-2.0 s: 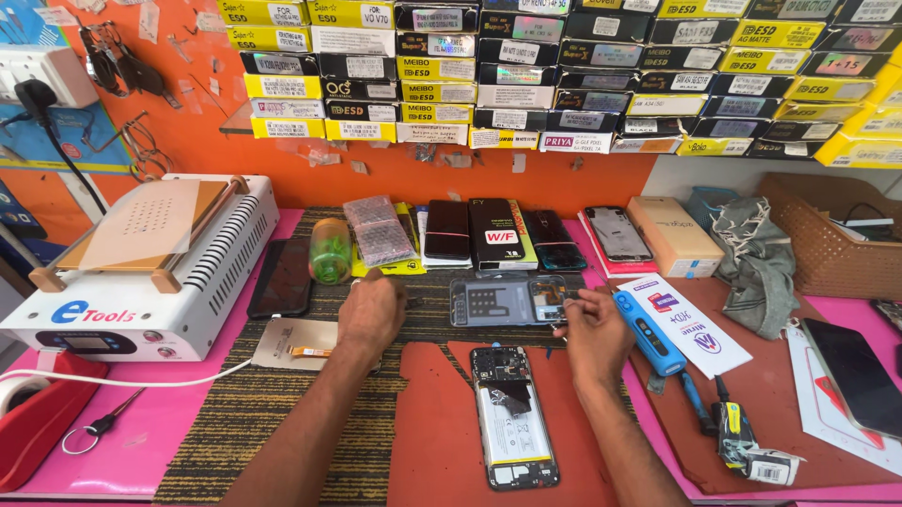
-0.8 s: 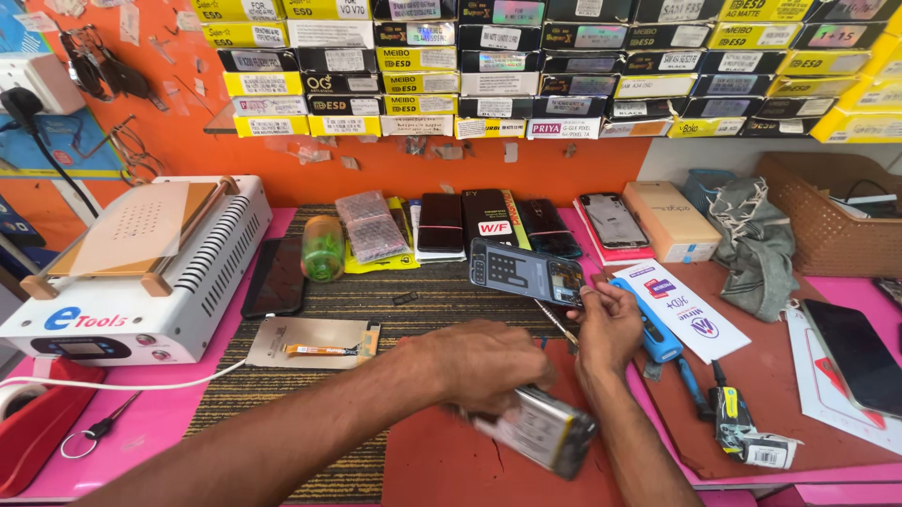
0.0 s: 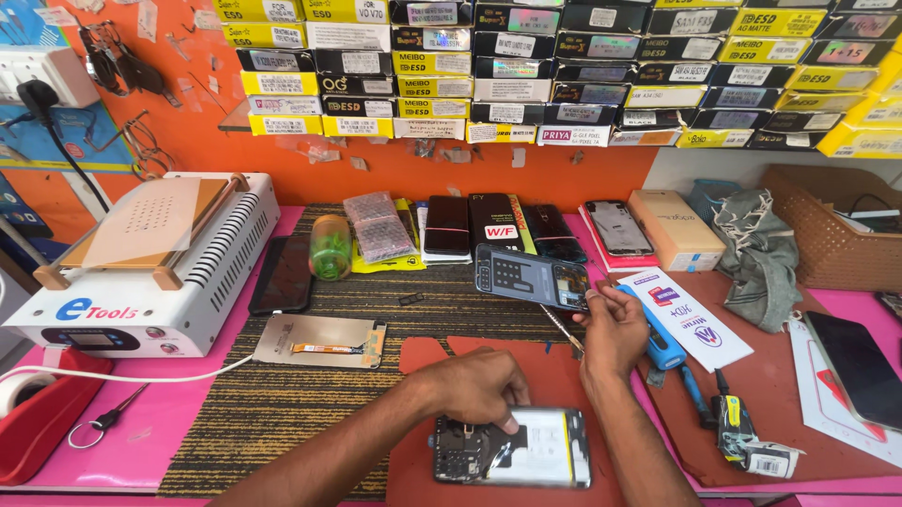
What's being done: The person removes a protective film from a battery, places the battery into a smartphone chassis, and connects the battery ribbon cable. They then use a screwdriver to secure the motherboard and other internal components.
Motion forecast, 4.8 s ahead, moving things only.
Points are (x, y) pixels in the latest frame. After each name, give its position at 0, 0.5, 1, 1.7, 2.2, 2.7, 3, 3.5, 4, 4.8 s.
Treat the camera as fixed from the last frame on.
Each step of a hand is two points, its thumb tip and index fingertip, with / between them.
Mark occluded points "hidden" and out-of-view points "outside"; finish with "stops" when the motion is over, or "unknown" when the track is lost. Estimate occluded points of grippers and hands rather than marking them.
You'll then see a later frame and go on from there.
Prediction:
black smartphone chassis with battery: (510, 446) (486, 431) stops
light blue phone back cover: (533, 277) (576, 284) (531, 354) (527, 402) (507, 457) (509, 484) (504, 489) (517, 485) (520, 476) (509, 444)
left hand: (510, 432)/(521, 406) (462, 334)/(471, 333) (496, 319)/(503, 294) (463, 375)/(493, 360) (437, 452)/(451, 438) (450, 466)/(457, 460) (444, 467)/(451, 456) (446, 463)/(450, 456) (442, 463)/(450, 449) (454, 469)/(442, 431)
right hand: (593, 292)/(603, 288) (645, 253)/(660, 243) (521, 315)/(526, 285) (540, 399)/(535, 372) (526, 487)/(526, 468) (484, 455)/(472, 434) (490, 472)/(478, 458) (500, 468)/(483, 468) (477, 440)/(471, 434) (469, 403)/(462, 400)

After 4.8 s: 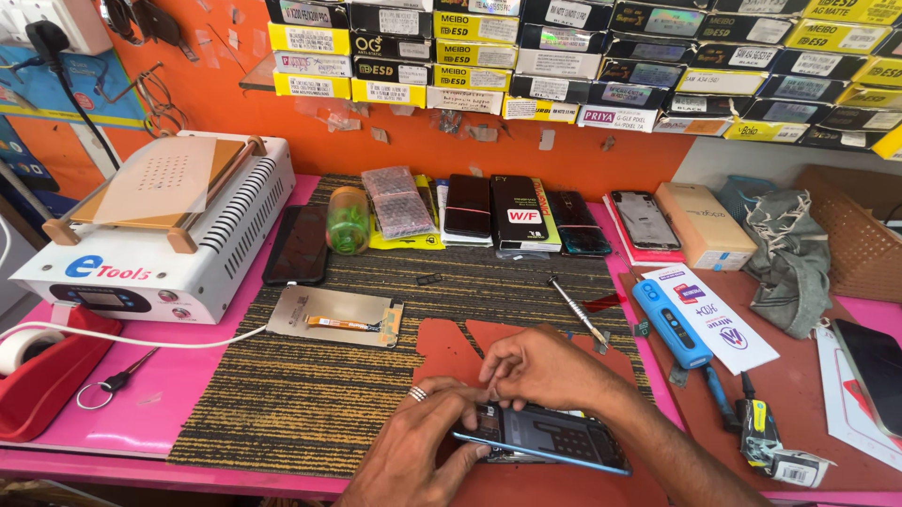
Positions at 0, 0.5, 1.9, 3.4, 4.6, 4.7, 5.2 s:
light blue phone back cover: (543, 437) (544, 434) (542, 423) (547, 427) (526, 419) (518, 419) (530, 426)
left hand: (482, 457)/(472, 418) (455, 435)/(472, 407) (453, 435)/(471, 416) (454, 434)/(472, 417) (468, 406)/(446, 369) (469, 414)/(446, 385) (477, 429)/(451, 406)
right hand: (495, 390)/(487, 386) (493, 386)/(486, 381) (490, 395)/(492, 382) (492, 397)/(492, 389) (553, 463)/(517, 371) (557, 486)/(514, 381) (575, 484)/(531, 388)

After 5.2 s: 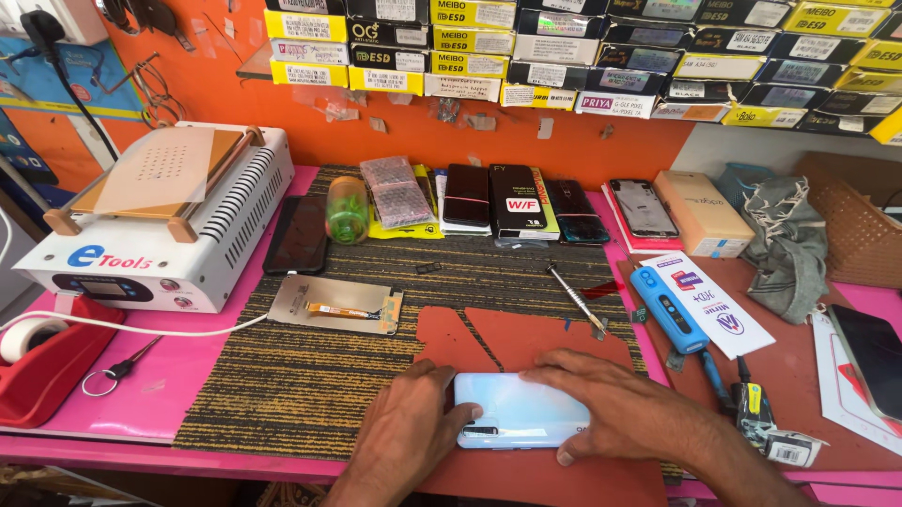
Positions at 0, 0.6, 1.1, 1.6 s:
light blue phone back cover: (526, 411) (524, 341) (534, 297) (541, 298)
left hand: (473, 414)/(448, 392) (467, 329)/(452, 309) (527, 284)/(518, 286) (529, 282)/(511, 285)
right hand: (570, 467)/(527, 374) (540, 395)/(522, 321) (535, 320)/(529, 270) (541, 316)/(516, 279)

